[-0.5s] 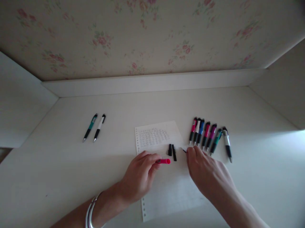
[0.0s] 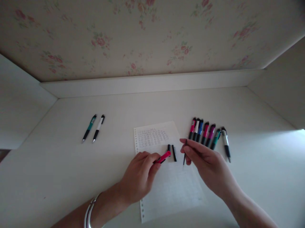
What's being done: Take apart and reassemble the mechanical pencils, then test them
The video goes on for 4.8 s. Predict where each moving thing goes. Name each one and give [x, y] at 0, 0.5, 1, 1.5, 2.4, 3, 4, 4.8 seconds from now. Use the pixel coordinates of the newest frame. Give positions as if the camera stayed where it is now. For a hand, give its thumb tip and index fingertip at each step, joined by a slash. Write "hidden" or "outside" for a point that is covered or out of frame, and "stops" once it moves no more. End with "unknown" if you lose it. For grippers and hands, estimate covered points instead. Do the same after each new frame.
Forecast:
pink pen barrel: [159, 160] [162, 162] [161, 163] [162, 163] [157, 172] [153, 173] [155, 173] [156, 173]
thin ink refill: [184, 156] [190, 148] [178, 155] [175, 156] [165, 164] [162, 161] [164, 163] [165, 165]
left hand: [159, 164]/[161, 160] [160, 166]/[163, 161] [160, 167]/[163, 162] [159, 167]/[163, 162] [166, 171]/[170, 166] [160, 164]/[160, 175] [163, 165]/[162, 176] [164, 166]/[163, 178]
right hand: [185, 147]/[181, 141] [197, 142]/[196, 141] [180, 152]/[178, 152] [178, 153]/[176, 154] [164, 167]/[162, 173] [172, 161]/[165, 157] [175, 154]/[173, 151] [168, 164]/[166, 154]

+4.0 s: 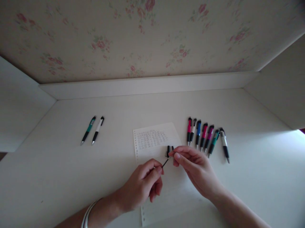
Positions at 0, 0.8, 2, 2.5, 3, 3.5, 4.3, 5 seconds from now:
narrow black pen tube: [173, 149] [173, 149] [177, 151] [172, 157] [168, 162] [168, 165] [168, 166] [169, 170]
left hand: [163, 166]/[162, 178] [164, 167]/[163, 180] [163, 166]/[161, 177] [164, 167]/[162, 179] [167, 172]/[167, 178] [164, 171]/[168, 175] [164, 168]/[164, 187] [166, 172]/[166, 188]
right hand: [175, 155]/[173, 152] [168, 165]/[166, 156] [183, 150]/[178, 147] [177, 156]/[171, 154] [171, 161]/[171, 147] [169, 166]/[165, 169] [167, 167]/[163, 162] [166, 169]/[165, 172]

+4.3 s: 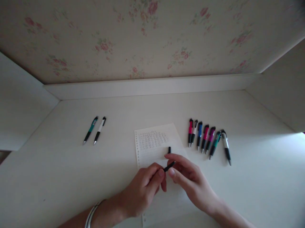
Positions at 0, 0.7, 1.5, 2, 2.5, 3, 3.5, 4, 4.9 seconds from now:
pink pen barrel: [155, 177] hidden hidden [152, 179] hidden hidden hidden hidden [148, 174]
narrow black pen tube: [169, 167] [170, 171] [169, 171] [164, 168] [163, 166] [163, 165] [163, 163] [162, 163] [155, 152]
left hand: [165, 169]/[165, 188] [167, 172]/[167, 189] [167, 173]/[166, 188] [165, 170]/[164, 172] [161, 165]/[163, 177] [159, 164]/[163, 179] [161, 164]/[161, 179] [160, 163]/[160, 175] [155, 154]/[154, 163]
right hand: [168, 168]/[164, 163] [167, 170]/[166, 173] [167, 171]/[166, 175] [176, 159]/[171, 153] [171, 156]/[167, 151] [173, 155]/[167, 148] stops

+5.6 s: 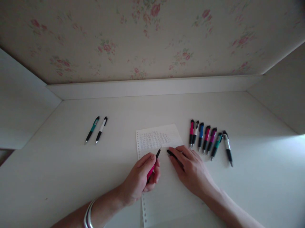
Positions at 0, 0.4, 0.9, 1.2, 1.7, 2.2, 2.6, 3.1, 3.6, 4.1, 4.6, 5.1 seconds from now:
narrow black pen tube: [157, 155] [160, 158] [165, 163] [166, 164] hidden hidden hidden hidden hidden hidden hidden hidden
black rubber grip: [171, 154] [179, 146] [176, 154] [174, 155] [168, 165] [165, 163] [166, 164] [167, 165] [168, 166] stops
silver pen tip cone: [169, 155] [169, 155] [169, 155] [169, 155] [169, 155] [170, 154] [173, 155] [172, 160] [173, 162] [173, 164] [173, 165] [173, 162]
left hand: [157, 154]/[158, 166] [160, 159]/[159, 170] [166, 164]/[165, 177] [166, 164]/[166, 178] [165, 163]/[163, 182] [165, 164]/[162, 180] [165, 163]/[162, 179] [166, 165]/[164, 179] [167, 167]/[164, 181] [168, 168]/[164, 182] [168, 170]/[164, 185] [165, 167]/[166, 187]
right hand: [172, 156]/[168, 149] [182, 150]/[175, 140] [179, 152]/[177, 147] [177, 155]/[174, 147] [166, 168]/[165, 168] [172, 158]/[167, 152] [175, 155]/[172, 153] [172, 161]/[169, 155] [176, 162]/[172, 152] [176, 162]/[174, 148] [172, 163]/[174, 156] [172, 163]/[165, 167]

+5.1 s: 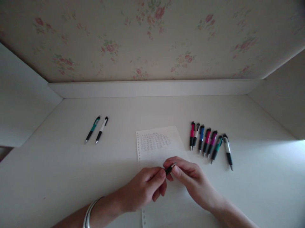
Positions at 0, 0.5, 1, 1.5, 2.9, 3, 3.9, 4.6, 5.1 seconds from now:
pink pen barrel: hidden [167, 177] [176, 182] [174, 182] [185, 145] [184, 145] [184, 145] [169, 172] [166, 169]
black rubber grip: [169, 170] [177, 168] [179, 167] [175, 166] [174, 145] [173, 145] [174, 145] [167, 147] [165, 143]
silver pen tip cone: [174, 165] [186, 159] [181, 154] [176, 152] [166, 146] [165, 146] [167, 146] [166, 141] [164, 136]
left hand: [166, 169]/[166, 189] [173, 178]/[168, 194] outside/[186, 210] outside/[188, 208] [178, 219]/[183, 210] [179, 219]/[182, 210] [178, 215]/[179, 213] [180, 208]/[172, 201] [169, 193]/[170, 199]
right hand: [173, 165]/[165, 169] [181, 161]/[177, 161] [179, 155]/[175, 146] [174, 166]/[167, 160] [168, 141]/[168, 146] [169, 141]/[168, 146] [170, 141]/[170, 147] [156, 151]/[165, 161] [158, 152]/[156, 146]

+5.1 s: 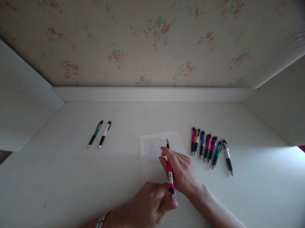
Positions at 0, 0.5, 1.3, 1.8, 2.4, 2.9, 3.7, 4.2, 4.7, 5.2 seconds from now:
pink pen barrel: [171, 175] [261, 148] [223, 149] [219, 149] [223, 151] stops
black rubber grip: [168, 148] hidden hidden [223, 163] [229, 162] stops
silver pen tip cone: [167, 141] hidden hidden hidden [235, 171] stops
white pen with black grip: [105, 134] [105, 134] [105, 134] [105, 134] [105, 134] [107, 132] [160, 160] [159, 160] [158, 160] [156, 166]
pink pen with black grip: [193, 141] [193, 141] [193, 141] [186, 139] [190, 142] stops
white pen with black grip: [228, 157] [228, 157] [220, 153] [216, 151] [221, 155] stops
left hand: [176, 199]/[174, 206] [181, 198]/[178, 209] [180, 197]/[178, 205] [181, 200]/[179, 205] [123, 139]/[123, 140] [107, 136]/[104, 135] [164, 160]/[161, 163] [162, 160]/[159, 162] [162, 160]/[159, 162] [167, 171]/[161, 168]
right hand: [162, 158]/[160, 152] [242, 148]/[243, 142] [224, 153]/[221, 148] [222, 151]/[218, 148] [229, 151]/[225, 149] [232, 151]/[228, 149] [180, 166]/[174, 165] [180, 156]/[174, 157] [178, 156]/[173, 158] [172, 166]/[172, 177]

